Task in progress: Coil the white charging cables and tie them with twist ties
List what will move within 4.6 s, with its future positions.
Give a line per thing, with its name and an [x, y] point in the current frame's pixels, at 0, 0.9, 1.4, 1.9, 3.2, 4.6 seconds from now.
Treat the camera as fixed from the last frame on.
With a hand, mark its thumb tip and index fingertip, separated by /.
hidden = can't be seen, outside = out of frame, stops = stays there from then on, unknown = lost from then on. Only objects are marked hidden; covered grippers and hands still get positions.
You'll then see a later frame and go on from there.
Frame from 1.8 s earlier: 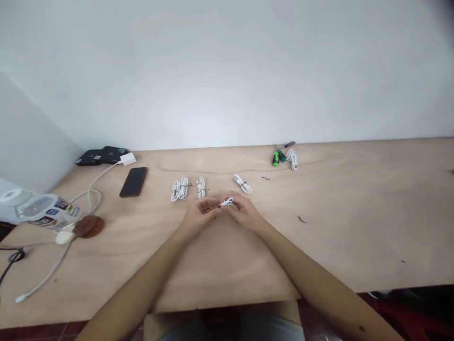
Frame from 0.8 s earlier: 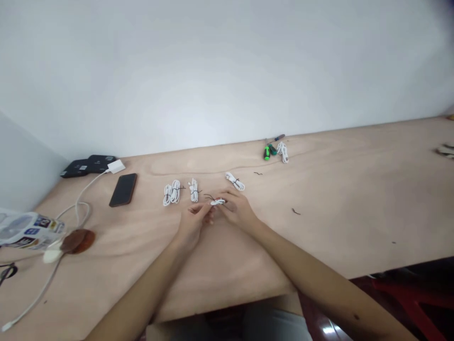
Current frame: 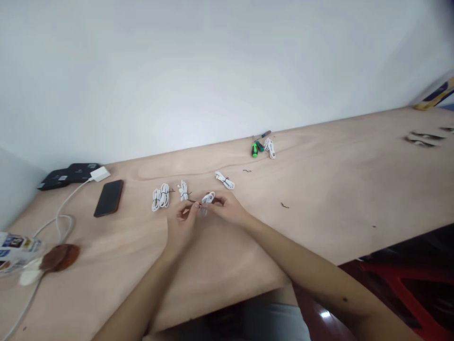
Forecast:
white charging cable with twist tie: [206, 201] [216, 184] [197, 192] [197, 188] stops
white charging cable: [225, 180] hidden hidden [214, 185] [201, 217] [194, 214]
black twist tie: [226, 180] hidden hidden hidden [204, 203] [199, 204]
left hand: [200, 204]/[202, 208] [208, 218]/[198, 236] [207, 226]/[196, 241] [201, 218]/[191, 235] [201, 212]/[201, 202] [197, 209]/[197, 200]
right hand: [204, 205]/[201, 206] [213, 188]/[208, 182] [197, 183]/[200, 179] [214, 187]/[216, 185] [205, 209]/[205, 210] [203, 211]/[203, 210]

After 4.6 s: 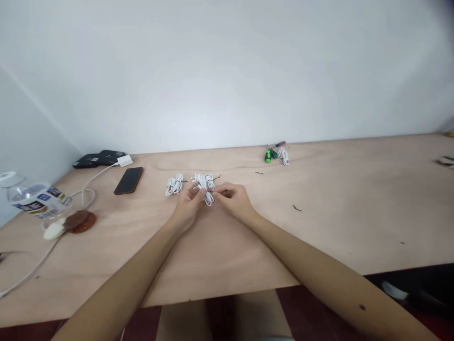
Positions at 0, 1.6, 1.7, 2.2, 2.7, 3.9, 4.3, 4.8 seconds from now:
white charging cable: [206, 192] [216, 201] [213, 197] [209, 192] [207, 193] [212, 194] stops
black twist tie: [210, 191] hidden hidden [220, 199] hidden hidden hidden hidden
right hand: [214, 194]/[213, 195] [215, 189]/[213, 191] [217, 185]/[213, 188] [220, 185]/[215, 188] [213, 198]/[212, 189] [219, 193]/[221, 180] [214, 196]/[218, 184] [215, 196]/[218, 192]

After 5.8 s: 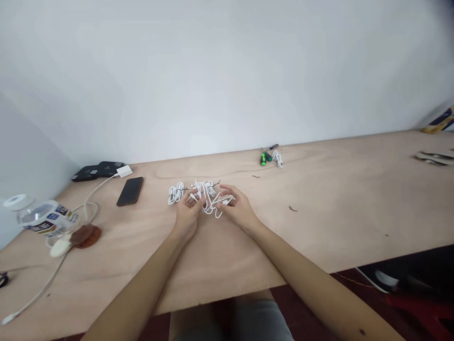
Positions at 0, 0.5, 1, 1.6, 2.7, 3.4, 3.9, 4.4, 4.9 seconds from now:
white charging cable: [211, 201] [213, 202] [215, 206] [212, 210] [207, 240] [205, 241] [210, 244] [215, 241] [192, 261]
left hand: [206, 199]/[199, 191] [213, 202]/[208, 193] [213, 204]/[214, 194] [200, 200]/[203, 194] [192, 247]/[200, 243] [188, 243]/[192, 242] [196, 244]/[197, 237] [179, 257]/[176, 255] [213, 278]/[219, 279]
right hand: [217, 206]/[220, 187] [217, 209]/[215, 209] [222, 210]/[218, 211] [233, 199]/[233, 191] [217, 253]/[210, 251] [210, 252]/[207, 257] [234, 237]/[224, 235] [277, 225]/[279, 223] [253, 287]/[250, 285]

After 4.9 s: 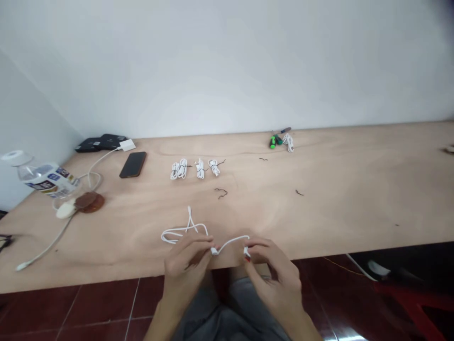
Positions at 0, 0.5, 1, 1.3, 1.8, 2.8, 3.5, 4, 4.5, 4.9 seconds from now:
white charging cable: [191, 230] [194, 226] [195, 226] [196, 226] [203, 227] [224, 207] [208, 179] [203, 183] [201, 178] [206, 183]
left hand: [210, 246]/[216, 247] [220, 239]/[220, 242] [224, 240]/[219, 243] [224, 239]/[221, 245] [215, 233]/[213, 236] [198, 218]/[190, 232] [167, 156]/[168, 175] [187, 162]/[185, 173] [183, 158]/[181, 173] [188, 160]/[187, 178]
right hand: [250, 258]/[247, 255] [232, 245]/[230, 244] [233, 243]/[231, 241] [232, 243]/[230, 244] [242, 236]/[237, 229] [252, 178]/[268, 194] [268, 166]/[262, 170] [229, 161]/[220, 176] [219, 179]/[224, 178] [228, 160]/[225, 172]

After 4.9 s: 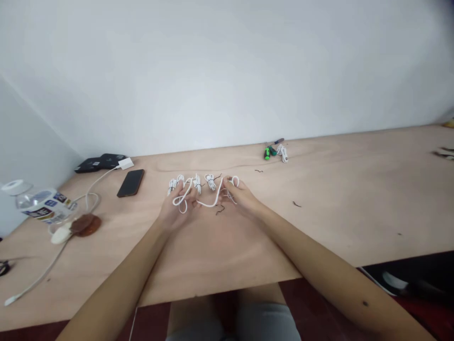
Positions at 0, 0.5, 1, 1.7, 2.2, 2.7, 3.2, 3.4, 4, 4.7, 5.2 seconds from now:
white charging cable: [203, 201] [210, 202] [224, 189] [219, 192] [232, 190] [226, 196] [222, 197] [223, 199] [203, 184] [217, 193] [214, 191]
black twist tie: [221, 209] [221, 209] [221, 209] [221, 209] [221, 209] [221, 209] [221, 209] [221, 209] [221, 209] [217, 203] [216, 201]
left hand: [184, 178]/[184, 197] [194, 187]/[195, 203] [201, 190]/[208, 202] [213, 199]/[218, 200] [215, 197]/[217, 197] [223, 203]/[227, 210] [223, 205]/[219, 216] [218, 198]/[213, 213] [199, 188]/[199, 201] [210, 200]/[209, 208] [208, 197]/[207, 205]
right hand: [223, 178]/[221, 189] [211, 200]/[211, 200] [219, 183]/[230, 183] [209, 193]/[211, 193] [223, 179]/[222, 192] [215, 188]/[216, 194] [217, 189]/[216, 191] [220, 189]/[220, 198] [221, 197]/[222, 200] [215, 199]/[214, 201] [217, 196]/[213, 195]

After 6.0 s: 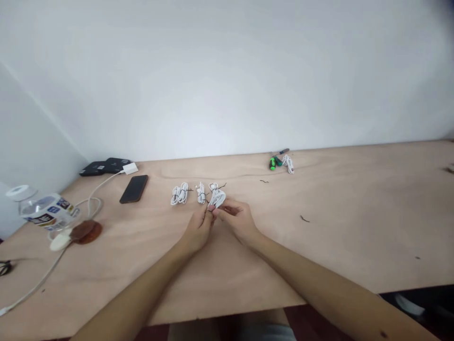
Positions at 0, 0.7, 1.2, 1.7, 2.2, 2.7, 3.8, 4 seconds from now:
left hand: [215, 207]/[214, 218] [219, 213]/[213, 224] [221, 214]/[218, 229] [216, 206]/[218, 211] stops

